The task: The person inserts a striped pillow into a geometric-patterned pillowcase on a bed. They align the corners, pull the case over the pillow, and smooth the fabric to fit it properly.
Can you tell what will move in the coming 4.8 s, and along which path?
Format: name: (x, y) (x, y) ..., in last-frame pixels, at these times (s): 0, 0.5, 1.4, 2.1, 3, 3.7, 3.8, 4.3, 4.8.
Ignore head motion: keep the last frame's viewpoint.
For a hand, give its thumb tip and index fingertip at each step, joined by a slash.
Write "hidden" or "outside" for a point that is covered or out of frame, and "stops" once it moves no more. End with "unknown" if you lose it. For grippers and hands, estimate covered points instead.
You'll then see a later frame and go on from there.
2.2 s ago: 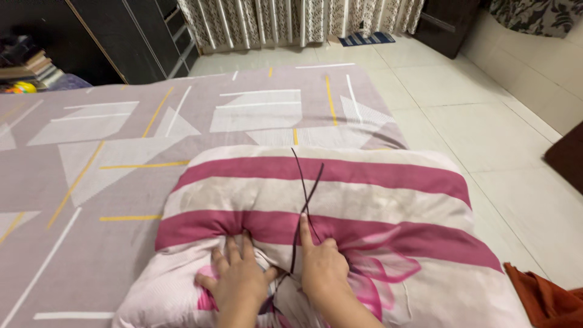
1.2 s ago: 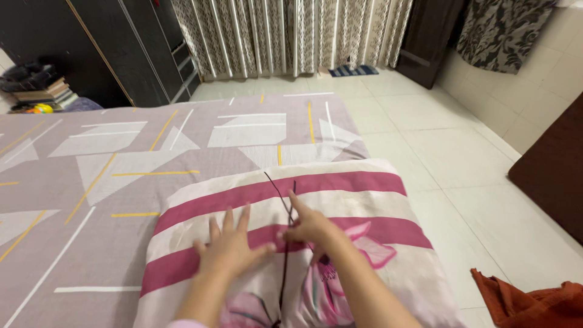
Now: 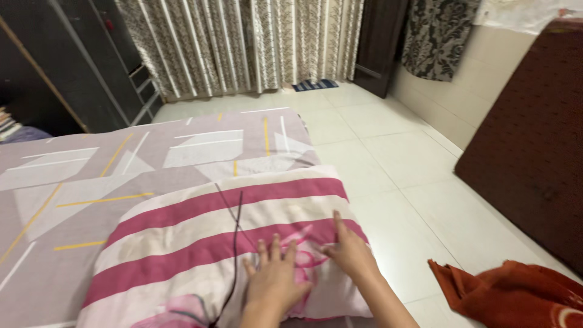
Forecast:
pink striped floral pillow: (232, 248) (236, 244) (240, 248) (251, 245) (250, 240) (245, 247) (246, 248) (225, 246) (233, 241)
left hand: (299, 283)/(288, 239) (341, 267)/(312, 219) (220, 319)/(183, 273) (226, 302)/(171, 271) (161, 313)/(118, 307) outside/(124, 316) (105, 326)/(99, 308) (288, 230)/(267, 185) (297, 234)/(276, 205)
right hand: (321, 252)/(336, 209) (341, 264)/(346, 224) (298, 273)/(286, 222) (251, 272)/(238, 238) (213, 291)/(204, 243) (223, 290)/(241, 243) (237, 261)/(255, 214) (290, 206)/(297, 172) (308, 213)/(308, 192)

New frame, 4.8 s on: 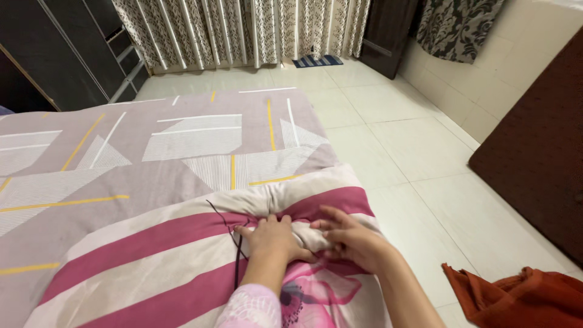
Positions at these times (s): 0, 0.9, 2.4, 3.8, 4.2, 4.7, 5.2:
pink striped floral pillow: (232, 269) (233, 285) (227, 305) outside outside outside outside
left hand: (312, 265)/(286, 224) (346, 294)/(311, 231) outside/(168, 286) outside outside outside outside
right hand: (325, 237)/(324, 207) (331, 260)/(348, 208) (253, 290)/(258, 236) outside/(175, 279) outside/(148, 314) outside outside

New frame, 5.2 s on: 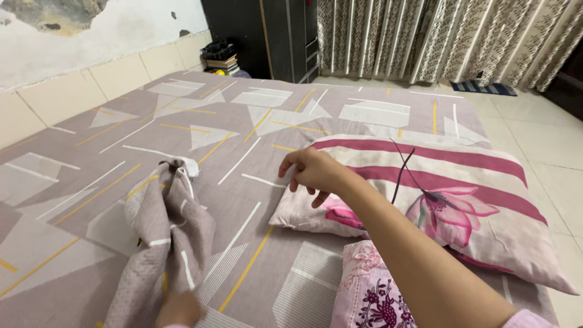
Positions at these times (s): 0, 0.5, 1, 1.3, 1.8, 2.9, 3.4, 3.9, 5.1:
mauve geometric-patterned pillowcase: (166, 246) (294, 132) outside (475, 191) (456, 234) (519, 194) (522, 238) (579, 234) (477, 192)
left hand: (202, 290)/(193, 281) (297, 69)/(290, 63) outside (385, 120)/(378, 117) (418, 232)/(422, 213) (553, 110)/(544, 110) (491, 251)/(507, 219) outside/(571, 177) (508, 235)/(516, 221)
right hand: (305, 183)/(284, 177) (369, 140)/(360, 133) outside outside outside outside outside outside outside

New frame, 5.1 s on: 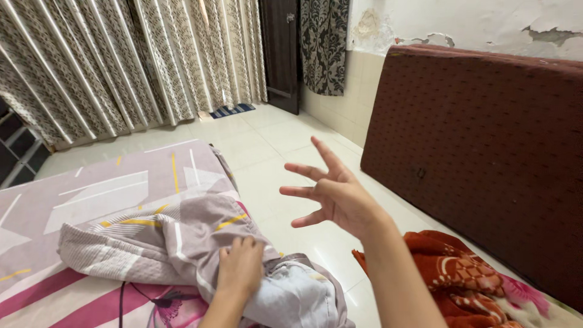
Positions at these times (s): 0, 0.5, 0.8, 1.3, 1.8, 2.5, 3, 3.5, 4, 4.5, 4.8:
pink striped floral pillow: (123, 301) (123, 301) (123, 301) (123, 301) (123, 301) (116, 313) (110, 297) (62, 278) outside stops
mauve geometric-patterned pillowcase: (205, 251) (226, 256) (218, 247) (230, 238) (279, 206) (258, 304) (241, 293) (211, 269) outside (198, 301) (193, 227)
left hand: (256, 260)/(256, 243) (242, 175)/(235, 171) (208, 165)/(193, 141) (148, 173)/(146, 160) (186, 189)/(195, 173) outside/(179, 277) (176, 285)/(159, 275) (47, 249)/(43, 234) outside/(8, 306) (81, 234)/(83, 228) (77, 158)/(93, 165)
right hand: (313, 190)/(317, 141) (261, 197)/(234, 156) (259, 147)/(234, 139) (324, 132)/(331, 131) (402, 168)/(401, 169) (299, 256)/(274, 245) (281, 266)/(268, 252) (264, 258)/(254, 237) (172, 264)/(132, 242) (273, 198)/(278, 194) (301, 130)/(308, 123)

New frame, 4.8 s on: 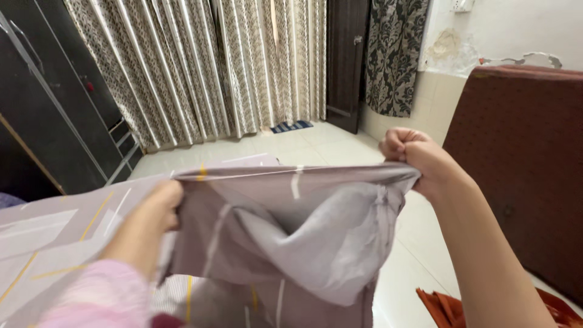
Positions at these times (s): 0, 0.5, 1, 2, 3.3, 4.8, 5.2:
pink striped floral pillow: (166, 322) (166, 322) (166, 322) (166, 322) (166, 322) outside outside
mauve geometric-patterned pillowcase: (282, 241) (290, 171) (268, 256) (278, 267) (277, 275) (265, 278) (261, 279)
left hand: (194, 169)/(202, 175) (186, 146)/(191, 144) (291, 282)/(289, 256) (323, 277)/(320, 268) (315, 245)/(315, 245) outside outside
right hand: (393, 158)/(404, 152) (403, 141)/(400, 142) (323, 252)/(313, 246) (337, 271)/(314, 252) (322, 256)/(305, 231) (315, 282)/(299, 278) (310, 272)/(315, 270)

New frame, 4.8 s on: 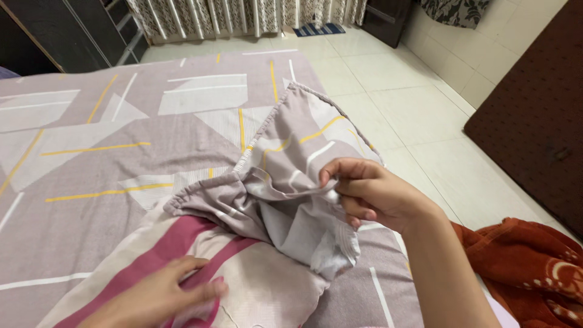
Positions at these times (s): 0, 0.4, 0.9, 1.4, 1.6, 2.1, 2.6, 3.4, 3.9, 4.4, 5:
pink striped floral pillow: (196, 282) (146, 288) (108, 290) (233, 325) (225, 314) (252, 278) (272, 267) (267, 240) (211, 251) (243, 231) (242, 215)
mauve geometric-patterned pillowcase: (282, 178) (278, 178) (285, 187) (271, 182) (275, 177) (285, 161) (312, 149) (303, 151) (305, 155) (317, 150) (320, 158)
left hand: (225, 285)/(204, 256) (222, 275)/(198, 255) (89, 284)/(110, 262) (248, 271)/(235, 236) (247, 260)/(207, 226) (258, 232)/(258, 219) (281, 235)/(287, 202) (240, 178)/(228, 168) (272, 240)/(267, 206) (320, 219)/(317, 198) (312, 236)/(307, 229)
right hand: (343, 190)/(325, 184) (338, 179)/(347, 177) (310, 187)/(317, 183) (317, 187)/(317, 179) (321, 177)/(330, 174) (312, 182)/(312, 181) (314, 190)/(308, 185) (347, 217)/(345, 206) (343, 207)/(355, 199) (346, 213)/(346, 215) (354, 253)/(346, 241)

